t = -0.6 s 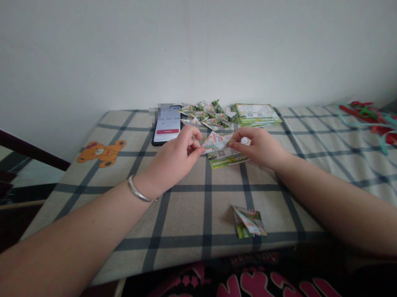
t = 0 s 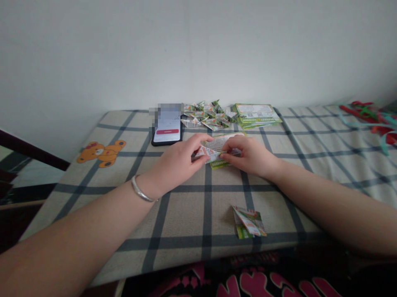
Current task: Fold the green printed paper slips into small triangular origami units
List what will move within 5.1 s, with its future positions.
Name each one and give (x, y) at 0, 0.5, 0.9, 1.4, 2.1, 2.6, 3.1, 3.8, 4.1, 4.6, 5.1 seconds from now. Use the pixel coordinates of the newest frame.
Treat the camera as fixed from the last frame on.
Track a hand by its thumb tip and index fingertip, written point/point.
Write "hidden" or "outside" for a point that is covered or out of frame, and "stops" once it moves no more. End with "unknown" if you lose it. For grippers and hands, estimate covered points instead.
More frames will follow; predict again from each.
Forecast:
partly folded green printed paper slip: (210, 153) (209, 154) (211, 155) (216, 154) (215, 154) (215, 154) (214, 155) (214, 150) (214, 151) (213, 145) (212, 149)
left hand: (206, 157)/(212, 141) (208, 158)/(213, 142) (209, 157)/(209, 156) (210, 155)/(210, 157) (209, 156)/(210, 158) (211, 155)/(210, 160) (209, 154)/(208, 158) (206, 150)/(208, 150) (208, 151)/(210, 149) (204, 152)/(202, 153) (205, 153)/(203, 155)
right hand: (222, 156)/(227, 159) (219, 157)/(223, 158) (217, 156)/(221, 158) (217, 155)/(220, 158) (220, 158)/(220, 159) (219, 157)/(221, 159) (222, 158)/(221, 158) (223, 148)/(221, 149) (222, 150)/(219, 151) (226, 143)/(226, 145) (225, 147)/(223, 149)

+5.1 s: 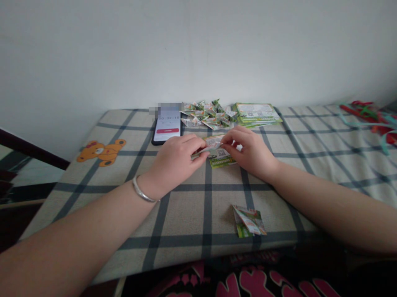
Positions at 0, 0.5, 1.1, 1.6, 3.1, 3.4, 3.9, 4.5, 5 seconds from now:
partly folded green printed paper slip: (212, 148) (213, 153) (213, 155) (214, 152) (214, 155) (212, 155) (214, 155) stops
left hand: (205, 152)/(203, 154) (204, 152)/(203, 155) (208, 154)/(208, 156) (208, 152)/(206, 153) (214, 156)/(204, 160) (214, 158)/(206, 158) (213, 155)/(208, 158) stops
right hand: (225, 146)/(223, 148) (224, 152)/(219, 154) (219, 153)/(217, 154) (220, 150)/(221, 151) (217, 158)/(217, 156) (215, 159)/(215, 157) (218, 155)/(217, 155) (219, 155)/(217, 158) (221, 154)/(220, 157)

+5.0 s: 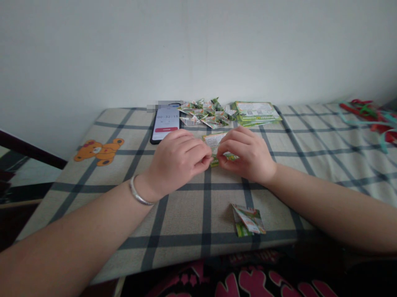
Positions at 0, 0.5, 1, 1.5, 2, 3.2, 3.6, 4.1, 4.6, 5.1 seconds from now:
partly folded green printed paper slip: (215, 157) (214, 151) (213, 146) (213, 147) (215, 149) (213, 149) stops
left hand: (210, 155)/(206, 160) (208, 155)/(206, 152) (206, 152)/(212, 147) (206, 153)/(212, 150) (211, 157)/(214, 150) (212, 159)/(212, 153) (212, 158)/(212, 147) (212, 159)/(212, 137) (213, 160)/(215, 138) (213, 160)/(218, 139)
right hand: (220, 153)/(219, 156) (222, 150)/(221, 154) (217, 157)/(218, 158) (213, 158)/(217, 138) (215, 156)/(215, 128) (211, 155)/(203, 140) (212, 154)/(204, 136) (214, 156)/(203, 132) (215, 157)/(200, 138) (217, 157)/(208, 151)

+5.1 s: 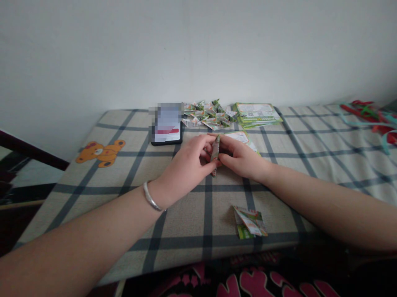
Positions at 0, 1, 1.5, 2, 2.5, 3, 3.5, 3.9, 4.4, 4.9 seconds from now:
left hand: (216, 162)/(220, 141) (210, 161)/(215, 142) (209, 159)/(215, 140) (206, 156)/(214, 142) (206, 155)/(213, 145) (208, 157)/(212, 148) (207, 157)/(210, 153) (206, 156)/(210, 151) (204, 158)/(207, 155) (207, 161)/(210, 157)
right hand: (220, 159)/(211, 153) (220, 158)/(213, 156) (215, 158)/(209, 154) (218, 158)/(212, 156) (222, 155)/(209, 151) (222, 152)/(214, 147) (225, 157)/(217, 153) (220, 155)/(218, 154) (221, 157)/(219, 158) (224, 161)/(223, 165)

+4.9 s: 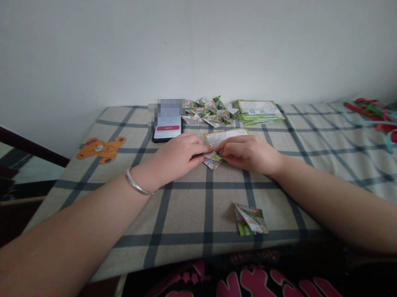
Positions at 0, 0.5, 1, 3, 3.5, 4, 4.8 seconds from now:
left hand: (207, 157)/(211, 153) (204, 158)/(211, 157) (204, 160)/(210, 158) (203, 160)/(195, 161) stops
right hand: (225, 157)/(223, 161) (223, 160)/(212, 160) (222, 165)/(211, 166) unknown

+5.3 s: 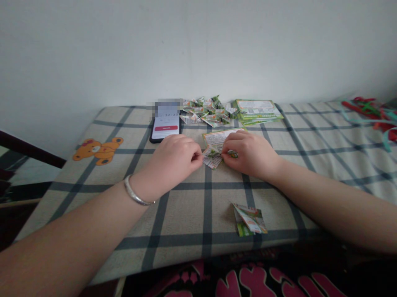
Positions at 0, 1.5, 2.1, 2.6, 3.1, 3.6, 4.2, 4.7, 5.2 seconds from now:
partly folded green printed paper slip: (213, 157) (215, 161) (216, 161) (217, 160) (216, 160) (216, 159) (217, 161) (218, 162) (219, 164)
left hand: (199, 155)/(195, 161) (206, 161)/(201, 167) (207, 162)/(202, 167) (208, 160)/(201, 166) (207, 158)/(199, 165) (209, 156)/(205, 156) (212, 164)/(212, 155) (214, 163)/(215, 157) (215, 166)/(215, 158)

